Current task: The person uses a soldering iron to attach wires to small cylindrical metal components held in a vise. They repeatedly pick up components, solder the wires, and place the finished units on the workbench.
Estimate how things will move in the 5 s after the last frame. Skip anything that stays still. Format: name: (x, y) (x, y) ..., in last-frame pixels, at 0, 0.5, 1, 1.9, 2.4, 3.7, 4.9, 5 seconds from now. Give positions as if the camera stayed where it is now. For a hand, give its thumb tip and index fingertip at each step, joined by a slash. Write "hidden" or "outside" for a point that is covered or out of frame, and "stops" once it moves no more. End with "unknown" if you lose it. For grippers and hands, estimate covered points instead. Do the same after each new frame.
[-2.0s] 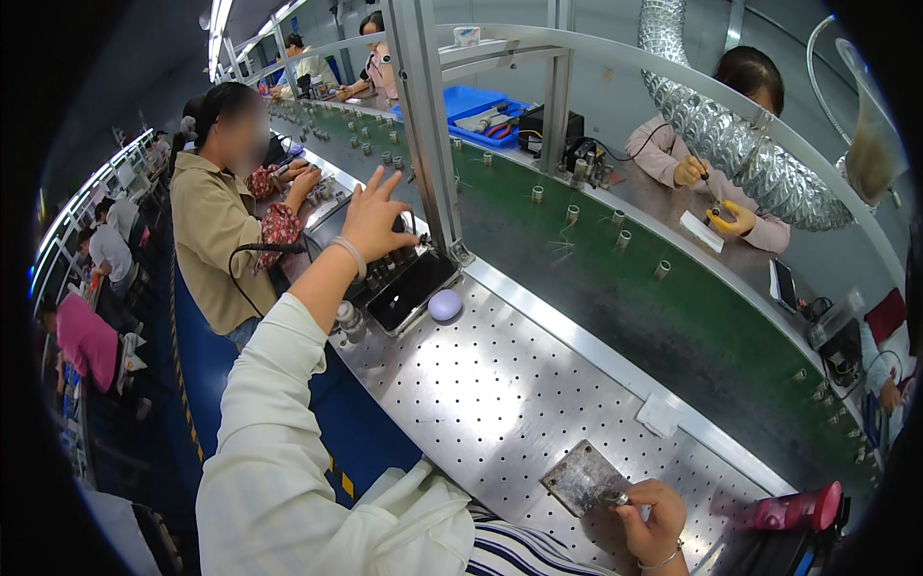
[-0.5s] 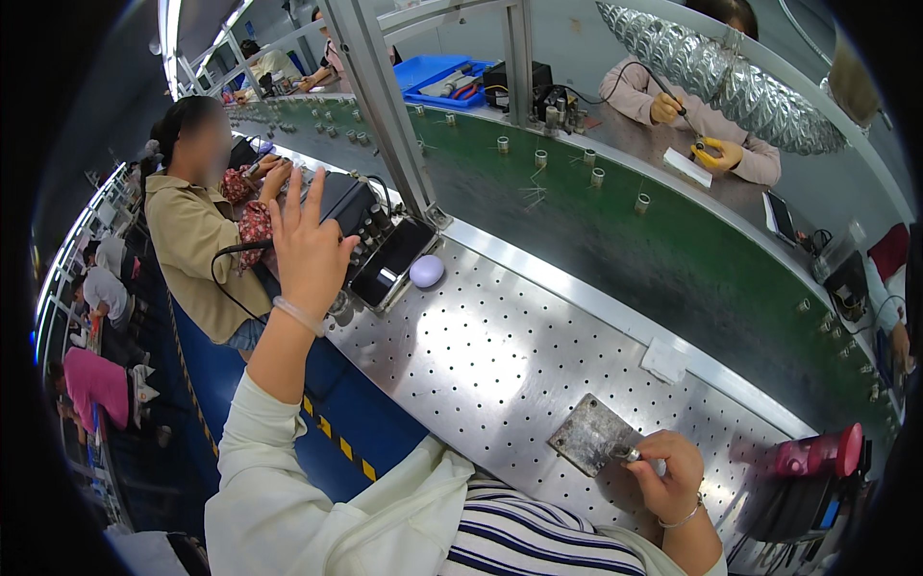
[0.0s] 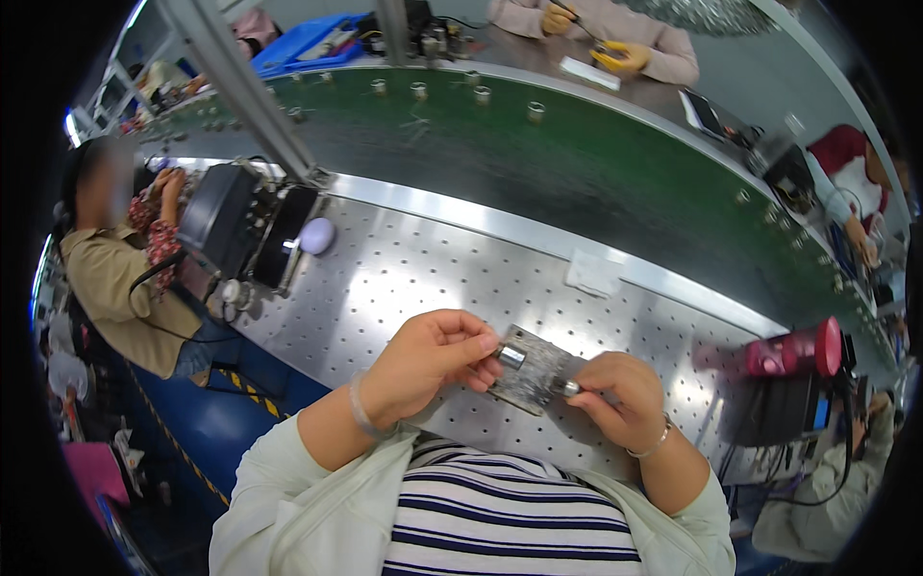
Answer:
metal fixture plate with cylindrical holder: (531, 369) (535, 370) (534, 373) (524, 381) (521, 380) (527, 382) (563, 386) (559, 384)
small cylindrical metal component: (570, 387) (566, 391) (563, 387) (538, 365) (538, 365) hidden (588, 381) (587, 375)
left hand: (489, 338)/(496, 341) (522, 366)/(531, 361) (522, 392)/(549, 370) (511, 370)/(545, 354) (511, 367)/(537, 349) (540, 356)/(542, 354) (579, 374)/(589, 338) (580, 378)/(596, 317)
right hand: (567, 401)/(582, 387) (564, 403)/(580, 389) (566, 399)/(579, 390) (554, 364)/(544, 385) (560, 357)/(547, 378) (559, 351)/(542, 368) (604, 369)/(590, 405) (603, 368)/(590, 404)

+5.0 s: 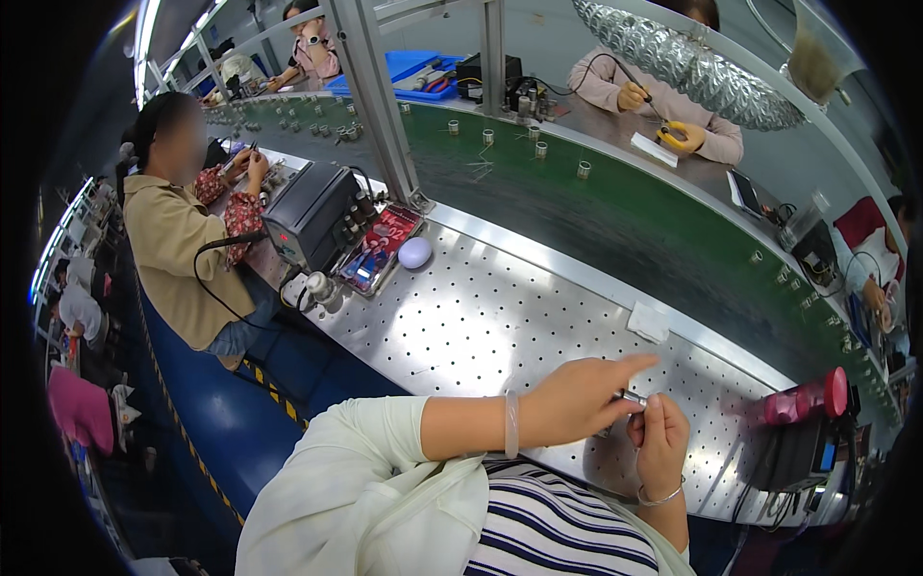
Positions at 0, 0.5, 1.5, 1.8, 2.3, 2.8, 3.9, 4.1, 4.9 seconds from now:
metal fixture plate with cylindrical holder: (614, 408) (623, 406) (599, 404) (607, 406) (609, 410) (598, 408) stops
small cylindrical metal component: (640, 400) (646, 406) (628, 405) (628, 406) (624, 407) (627, 405) (622, 403) (622, 403) hidden
left hand: (640, 396)/(658, 348) (638, 399)/(655, 339) (608, 402)/(597, 413) (616, 412)/(610, 392) (612, 416)/(620, 395) (622, 425)/(592, 418) (599, 414)/(601, 393) (605, 421)/(612, 392) (577, 402)/(577, 392)
right hand: (654, 394)/(639, 426) (658, 396)/(642, 426) (643, 396)/(629, 422) (645, 397)/(629, 425) (640, 400)/(623, 425) (640, 398)/(626, 424) (637, 396)/(619, 426) (637, 397)/(620, 426) (621, 407)/(604, 426)

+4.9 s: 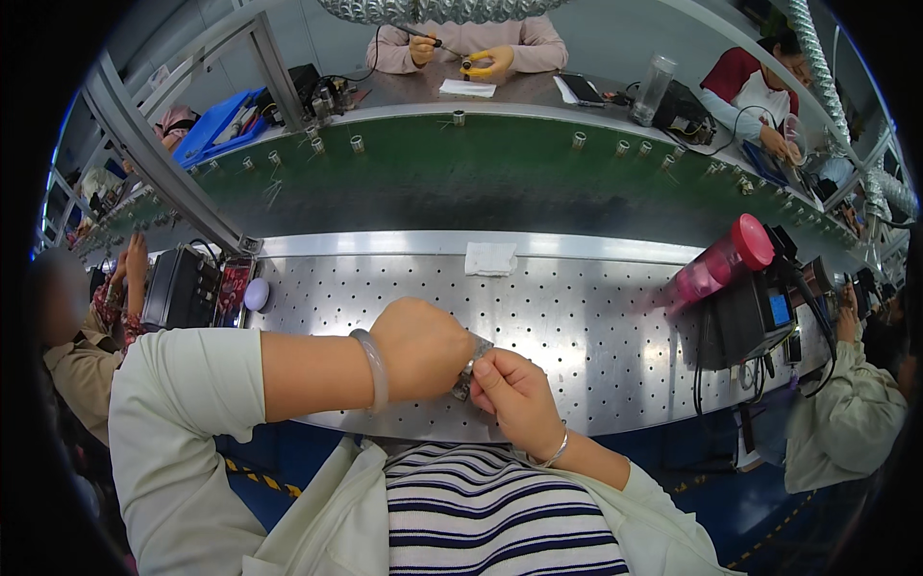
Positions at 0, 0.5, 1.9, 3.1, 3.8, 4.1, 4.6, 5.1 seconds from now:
left hand: (441, 370)/(435, 361) (449, 350)/(445, 346) (360, 179)/(366, 172) (204, 339)/(203, 338) (207, 341)/(207, 341) (206, 337)/(203, 337) (200, 316)/(201, 315) (205, 315)/(198, 310)
right hand: (478, 360)/(474, 384) (485, 356)/(476, 386) (558, 361)/(559, 370) (552, 372)/(553, 380) (550, 372)/(549, 378) (550, 371)/(549, 377) (551, 374)/(549, 380) (555, 377)/(552, 382)

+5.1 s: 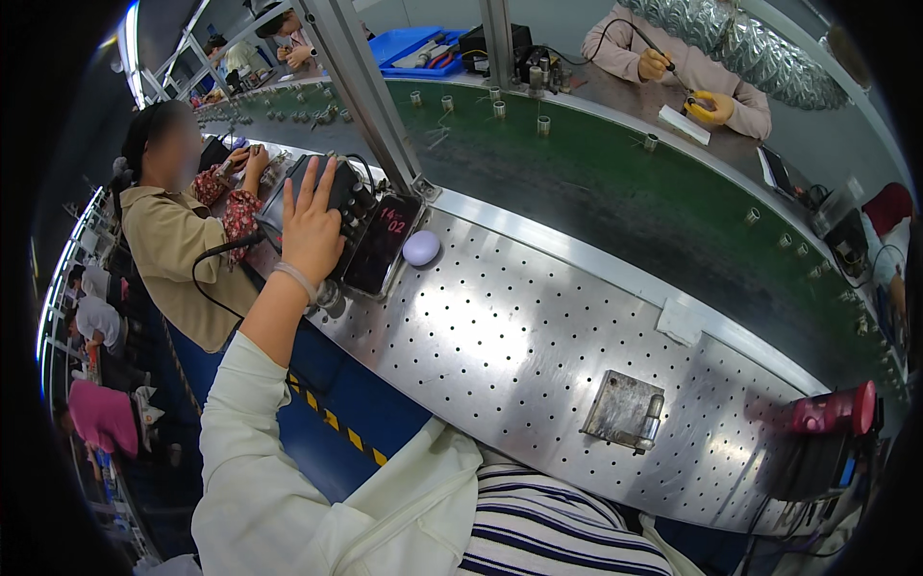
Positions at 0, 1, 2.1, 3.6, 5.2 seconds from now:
left hand: (338, 240)/(333, 232) (384, 291)/(352, 244) (605, 363)/(624, 350) (593, 253)/(599, 243) (628, 343)/(654, 312)
right hand: (661, 445)/(654, 448) (663, 450)/(655, 452) (664, 554)/(661, 551) (734, 513)/(736, 514) (738, 500)/(740, 494)

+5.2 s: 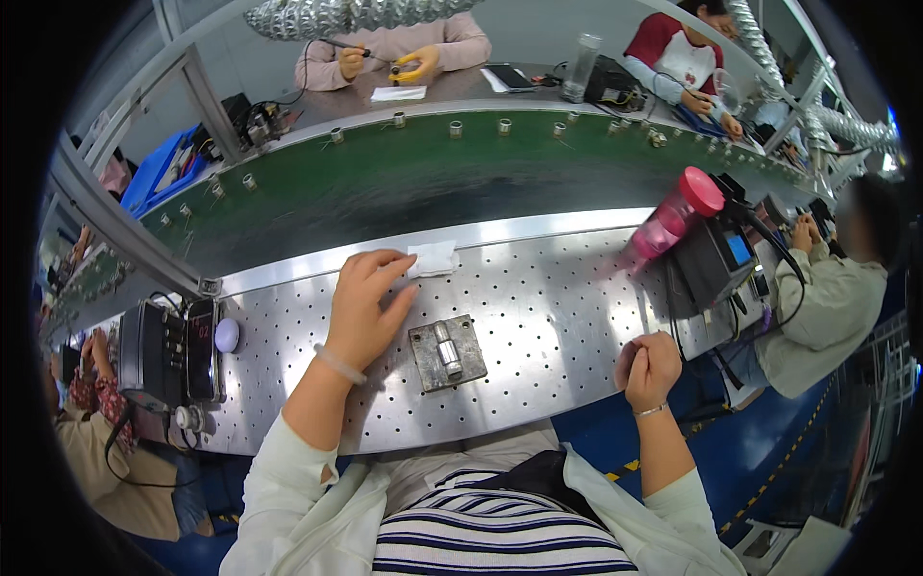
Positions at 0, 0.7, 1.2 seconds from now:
metal fixture plate with cylindrical holder: (447, 353) (442, 338) (431, 344)
left hand: (413, 300)/(415, 263) (430, 380)/(419, 304) (416, 384)/(410, 310)

